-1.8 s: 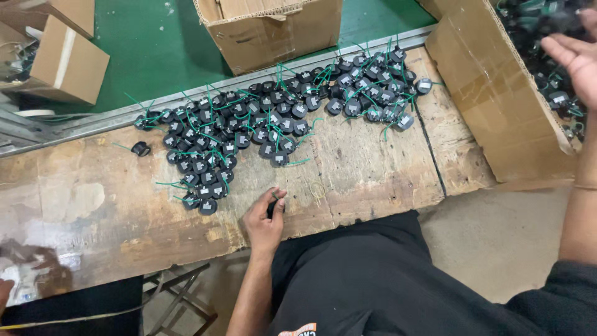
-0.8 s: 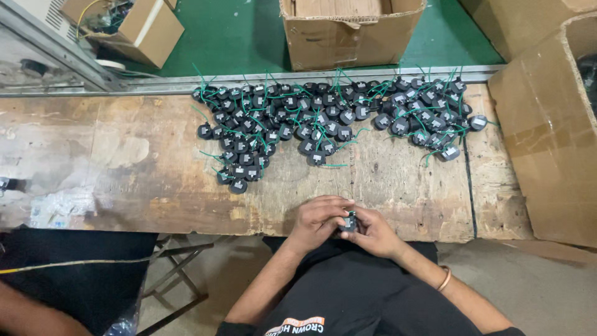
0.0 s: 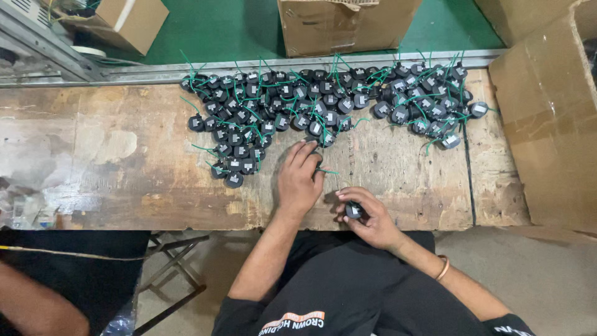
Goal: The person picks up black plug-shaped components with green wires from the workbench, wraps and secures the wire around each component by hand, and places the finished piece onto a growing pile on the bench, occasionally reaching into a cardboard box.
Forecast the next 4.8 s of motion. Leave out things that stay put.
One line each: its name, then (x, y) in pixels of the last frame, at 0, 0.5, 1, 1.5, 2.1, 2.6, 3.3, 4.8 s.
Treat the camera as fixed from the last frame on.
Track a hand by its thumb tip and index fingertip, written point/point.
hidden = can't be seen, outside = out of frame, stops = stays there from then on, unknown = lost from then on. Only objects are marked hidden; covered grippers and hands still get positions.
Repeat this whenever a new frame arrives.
black round component with green wire: (315, 168) (328, 209) (351, 204) (354, 209) (352, 206) hidden hidden hidden
black round component with green wire: (310, 141) (310, 141) (310, 141) (322, 173) (337, 212) (353, 211) (363, 213) (366, 218)
black round component with green wire: (326, 138) (326, 138) (326, 138) (326, 138) (326, 138) (326, 138) (326, 138) (351, 214)
left hand: (320, 170)/(318, 161) (329, 198)/(337, 184) (334, 207)/(344, 200) (320, 163)/(313, 149) (331, 202)/(341, 192) (329, 212)/(343, 201) (334, 164)/(327, 140) (345, 205)/(346, 194)
right hand: (345, 218)/(342, 200) (342, 222)/(342, 188) (342, 213)/(341, 200) (342, 217)/(343, 201) (339, 225)/(338, 196) (337, 225)/(338, 200) (342, 222)/(353, 209) (340, 226)/(343, 201)

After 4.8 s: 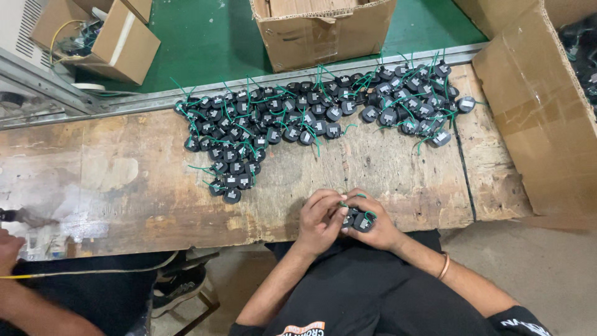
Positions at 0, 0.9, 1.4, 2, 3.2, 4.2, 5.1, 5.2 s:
black round component with green wire: (364, 222) (383, 208) (384, 201) (381, 203) (381, 208) (384, 212) hidden hidden
black round component with green wire: (349, 219) (364, 206) (369, 195) (367, 195) (367, 200) (372, 202) (379, 190) (379, 190)
black round component with green wire: (291, 134) (295, 151) (297, 160) (315, 178) (352, 215) (354, 213) (364, 198) (364, 197)
black round component with green wire: (307, 137) (307, 137) (307, 137) (307, 137) (307, 137) (307, 137) (317, 164) (319, 165)
left hand: (344, 210)/(344, 199) (319, 158)/(304, 135) (306, 162)/(294, 149) (311, 180)/(298, 157) (350, 203)/(344, 190) (352, 205)/(349, 202) (325, 172)/(318, 154) (324, 176)/(323, 157)
right hand: (343, 231)/(344, 206) (369, 219)/(359, 199) (371, 209)/(360, 188) (366, 211)/(357, 188) (365, 217)/(356, 193) (361, 219)/(361, 198) (376, 203)/(367, 182) (376, 202)/(368, 181)

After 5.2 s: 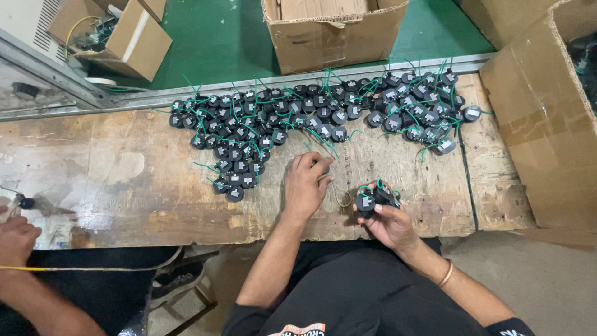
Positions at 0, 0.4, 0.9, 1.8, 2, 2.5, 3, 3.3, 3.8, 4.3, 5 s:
black round component with green wire: (382, 195) (377, 191) (378, 196) (373, 200) (373, 198) (406, 191) outside hidden hidden hidden hidden
black round component with green wire: (322, 168) (358, 192) (364, 208) (361, 205) (361, 206) (383, 200) hidden hidden hidden hidden hidden
left hand: (327, 179)/(327, 161) (361, 203)/(347, 202) (365, 194)/(357, 171) (352, 205)/(348, 197) (349, 206)/(354, 198) (329, 186)/(326, 180) (336, 193)/(335, 187) (322, 193)/(320, 183) (231, 190)/(202, 182) (261, 185)/(249, 172) (314, 317)/(317, 320)
right hand: (378, 207)/(371, 186) (373, 206)/(367, 182) (368, 214)/(371, 185) (351, 215)/(363, 188) (353, 214)/(365, 187) (388, 209)/(397, 176) outside (457, 155)/(463, 153) (353, 223)/(352, 220) (358, 219)/(356, 217) (359, 217)/(358, 214)

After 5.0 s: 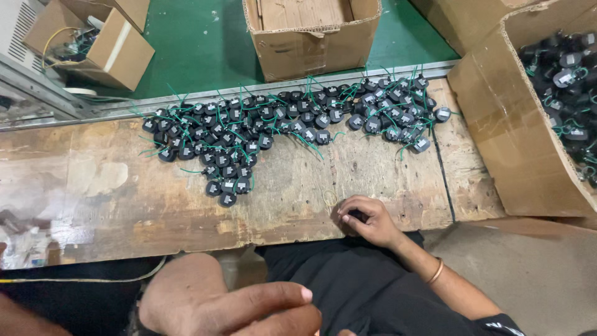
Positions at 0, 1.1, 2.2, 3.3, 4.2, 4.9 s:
black round component with green wire: (227, 199) (227, 199) (227, 199) (227, 199) (251, 200) (259, 175)
black round component with green wire: (242, 186) (242, 186) (242, 186) (242, 186) (242, 186) (262, 190)
left hand: (308, 309)/(310, 313) (76, 225)/(77, 201) (86, 231)/(86, 226) (197, 265)/(202, 243) (251, 209)/(241, 196) (260, 192)/(261, 183)
right hand: (345, 217)/(344, 214) (349, 218)/(348, 215) (351, 217)/(349, 215) (351, 218)/(349, 216) (330, 233)/(328, 230) (331, 219)/(326, 200)

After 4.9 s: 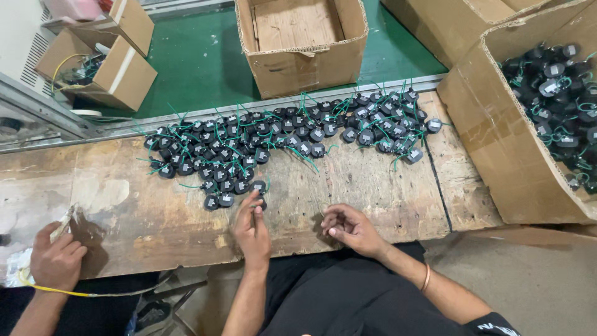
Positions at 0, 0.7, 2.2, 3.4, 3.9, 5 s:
black round component with green wire: (258, 188) (258, 188) (258, 188) (258, 188) (271, 201) (330, 236)
black round component with green wire: (260, 203) (331, 231) (332, 228) hidden hidden hidden
black round component with green wire: (226, 200) (226, 200) (318, 228) (331, 227) (335, 228) hidden
left hand: (258, 205)/(259, 197) (322, 234)/(316, 227) (310, 213)/(309, 208) (256, 201)/(243, 191) (278, 205)/(268, 186) (322, 236)/(316, 232)
right hand: (330, 231)/(324, 213) (323, 244)/(323, 231) (326, 242)/(319, 214) (326, 238)/(320, 211) (328, 235)/(319, 231) (325, 245)/(323, 228)

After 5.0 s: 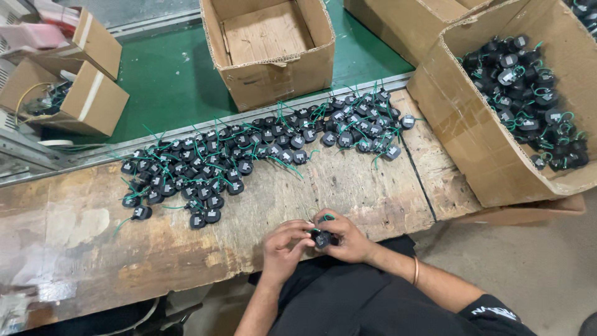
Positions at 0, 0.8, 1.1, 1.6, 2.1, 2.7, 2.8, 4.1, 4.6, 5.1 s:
black round component with green wire: (322, 240) (331, 243) (336, 242) (337, 237) (335, 242) (353, 221) (354, 217) (346, 230) (359, 208) (360, 208)
black round component with green wire: (197, 221) (204, 219) (221, 231) (282, 241) (320, 241) (338, 217) (339, 213) (331, 225) (347, 200) (348, 200)
black round component with green wire: (212, 216) (213, 215) (231, 226) (232, 227) (232, 227) (232, 226) (236, 226) (322, 242) (335, 213) (337, 213)
black round component with green wire: hidden hidden (212, 206) (212, 206) (212, 206) (212, 206) (212, 206) (212, 206) (212, 206) (231, 212)
left hand: (313, 241)/(308, 237) (214, 211)/(197, 205) (231, 226)/(219, 221) (277, 231)/(273, 230) (314, 247)/(312, 239) (243, 229)/(233, 225) (249, 232)/(241, 229) (322, 230)/(311, 234) (220, 213)/(199, 211) (224, 211)/(213, 204)
right hand: (318, 249)/(314, 232) (314, 258)/(319, 245) (317, 257)/(319, 241) (317, 251)/(310, 223) (318, 256)/(313, 234) (342, 232)/(328, 220) (346, 225)/(331, 214) (327, 246)/(320, 225) (346, 212)/(336, 197) (349, 212)/(336, 197)

